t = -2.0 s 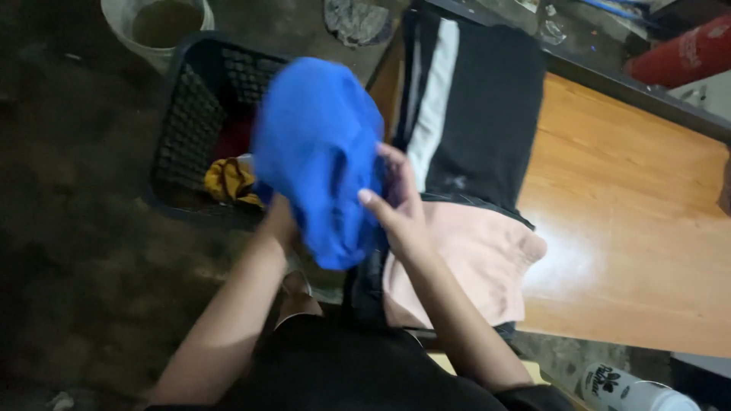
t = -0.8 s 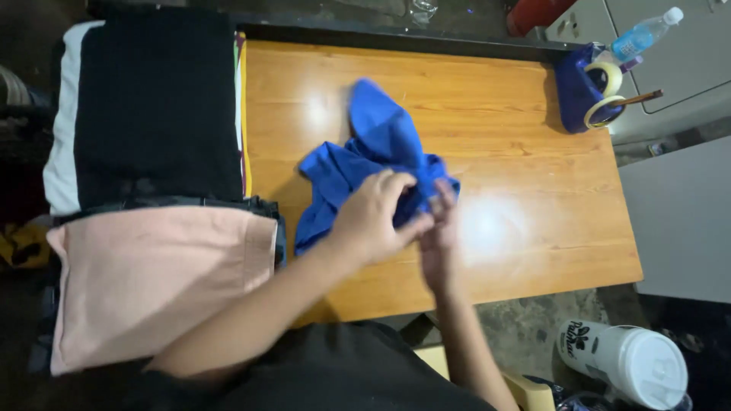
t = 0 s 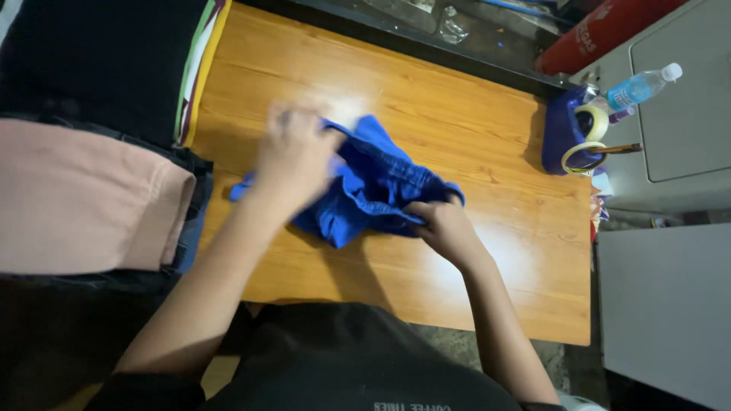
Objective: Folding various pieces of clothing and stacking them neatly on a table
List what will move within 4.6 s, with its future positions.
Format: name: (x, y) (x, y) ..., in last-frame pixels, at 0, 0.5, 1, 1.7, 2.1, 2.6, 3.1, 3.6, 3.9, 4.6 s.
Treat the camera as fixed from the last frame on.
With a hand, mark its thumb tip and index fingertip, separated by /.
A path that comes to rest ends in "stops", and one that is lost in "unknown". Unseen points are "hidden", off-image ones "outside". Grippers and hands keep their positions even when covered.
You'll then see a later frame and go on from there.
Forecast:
blue shorts: (363, 188) (393, 236) (382, 190) (351, 152) (356, 162) (349, 171) (347, 177) (345, 191) (376, 150) (331, 202)
left hand: (337, 155)/(338, 154) (337, 185)/(324, 192) (269, 116)/(246, 108) (386, 263)/(396, 254) (317, 223)/(316, 216) (249, 237)/(225, 229) (248, 285)/(259, 269) (224, 231)/(227, 227) (328, 66)/(320, 41) (283, 238)/(269, 215)
right hand: (414, 228)/(412, 217) (493, 242)/(501, 241) (509, 160)/(528, 162) (470, 127)/(485, 114) (412, 227)/(431, 207) (403, 269)/(426, 253) (403, 295)/(399, 277) (408, 302)/(403, 288) (470, 214)/(471, 222) (428, 214)/(435, 207)

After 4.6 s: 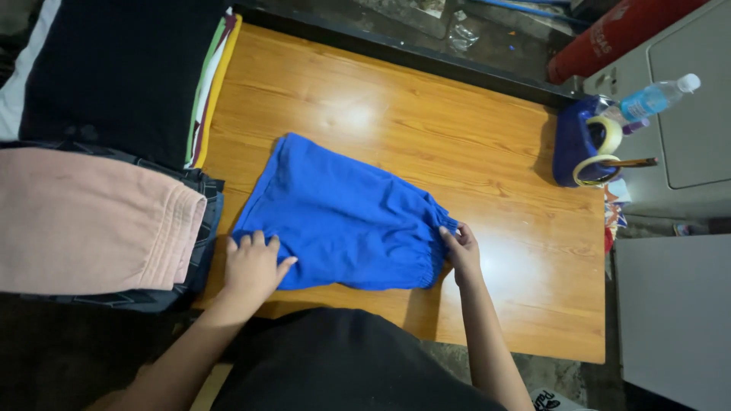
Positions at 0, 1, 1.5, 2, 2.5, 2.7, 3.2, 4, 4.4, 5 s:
blue shorts: (343, 219) (338, 223) (334, 226) (386, 186) (365, 225) (354, 228) (358, 230) (371, 203) stops
left hand: (296, 256)/(282, 233) (300, 162)/(295, 155) (287, 164)/(283, 152) (253, 142)/(252, 133) (268, 143)/(268, 133) (304, 163)/(292, 145) (354, 229)/(350, 192) (310, 237)/(309, 229) (294, 272)/(292, 248) (292, 241)/(291, 233)
right hand: (440, 229)/(446, 222) (439, 213)/(447, 211) (441, 220)/(447, 211) (515, 213)/(526, 206) (494, 193)/(501, 186) (438, 198)/(456, 183) (391, 225)/(402, 196) (393, 213)/(401, 196) (338, 271)/(335, 262) (327, 283)/(327, 278)

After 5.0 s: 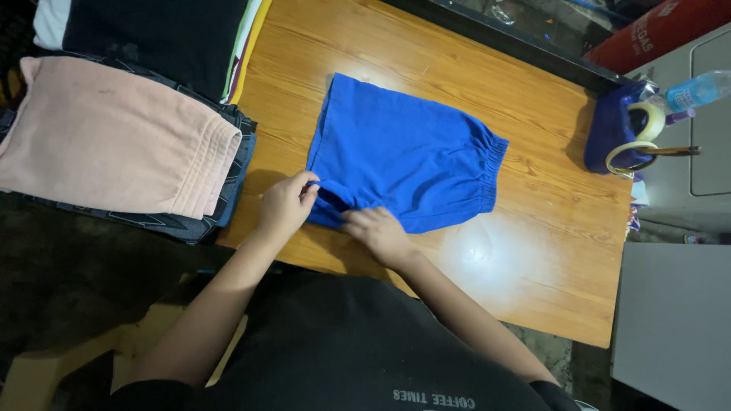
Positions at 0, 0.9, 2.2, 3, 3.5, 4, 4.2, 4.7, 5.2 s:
blue shorts: (402, 158) (400, 163) (402, 159) (398, 163) (391, 159) (390, 160) (391, 159) (378, 191) (402, 164)
left hand: (317, 188)/(316, 180) (314, 227)/(326, 198) (317, 198)/(315, 176) (357, 225)/(359, 224) (389, 228)/(385, 229) (318, 139)/(335, 141) (309, 148)/(328, 153) (295, 216)/(308, 216) (373, 125)/(360, 123)
right hand: (347, 233)/(347, 228) (344, 241)/(340, 235) (366, 206)/(375, 194) (466, 184)/(488, 188) (418, 221)/(416, 205) (380, 244)/(375, 221) (383, 241)/(379, 226) (410, 266)/(408, 253) (445, 182)/(446, 187)

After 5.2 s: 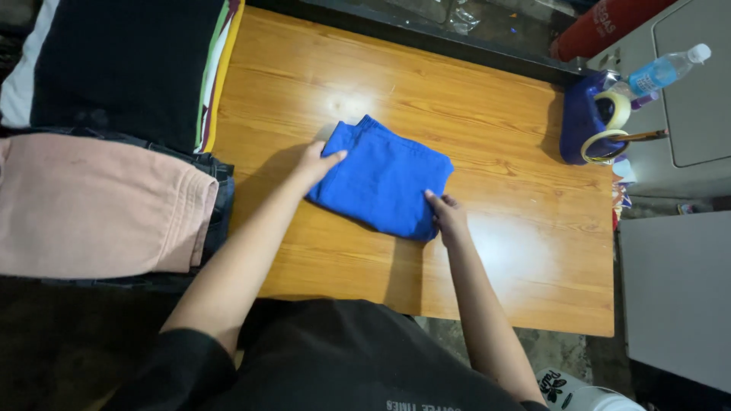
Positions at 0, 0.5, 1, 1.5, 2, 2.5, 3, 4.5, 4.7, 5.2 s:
blue shorts: (383, 180) (382, 191) (385, 187) (388, 184) (388, 184) (389, 191) (375, 204) (109, 212) (117, 211) (100, 210)
left hand: (347, 147)/(335, 146) (341, 155)/(337, 157) (347, 149)/(339, 144) (363, 162)/(361, 136) (366, 181)/(363, 145) (343, 192)/(328, 182) (336, 218)/(308, 181) outside/(3, 226) outside/(3, 200) (6, 179)/outside
right hand: (428, 192)/(429, 196) (431, 195)/(434, 193) (443, 186)/(446, 178) (427, 201)/(441, 184) (397, 207)/(410, 180) (421, 222)/(435, 216) (428, 228)/(427, 229) (196, 245)/(231, 225) (224, 214)/(264, 210) (211, 201)/(232, 187)

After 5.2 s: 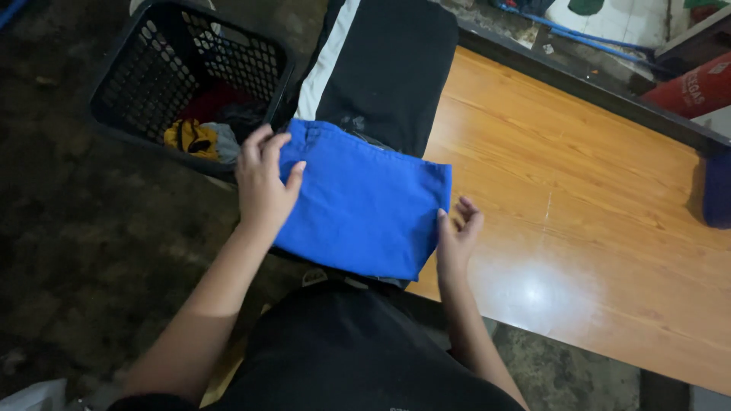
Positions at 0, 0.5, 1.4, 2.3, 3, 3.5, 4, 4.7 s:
blue shorts: (356, 202) (359, 185) stops
gray shorts: (241, 116) (241, 116) (241, 116) (241, 116) (241, 116) (254, 148) (230, 134) (158, 71)
left hand: (306, 165)/(299, 146) (365, 196)/(367, 153) (338, 186)/(327, 148) (206, 137)/(202, 120) (178, 129)/(186, 127) (179, 125)/(187, 124) (177, 117)/(155, 75) (188, 67)/(199, 97)
right hand: (435, 209)/(455, 199) (363, 205)/(390, 164) (385, 219)/(407, 179) (250, 132)/(257, 101) (239, 141)/(249, 146) (258, 150)/(260, 142) (224, 105)/(236, 112) (248, 77)/(275, 71)

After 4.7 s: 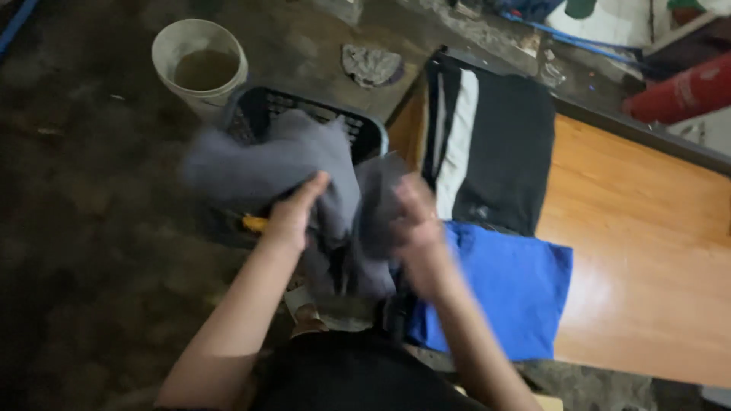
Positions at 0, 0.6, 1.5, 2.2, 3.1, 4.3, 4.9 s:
gray shorts: (308, 188) (581, 281) (643, 306) outside outside (619, 249) (607, 263)
left hand: (322, 172)/(312, 187) (684, 350)/(635, 291) (613, 292)/(601, 273) outside/(727, 317) outside (584, 299)/(581, 289) (560, 249)/(547, 246)
right hand: (439, 213)/(444, 192) (583, 298)/(576, 284) (654, 319)/(664, 307) outside outside (646, 273)/(653, 268) (626, 284)/(634, 281)

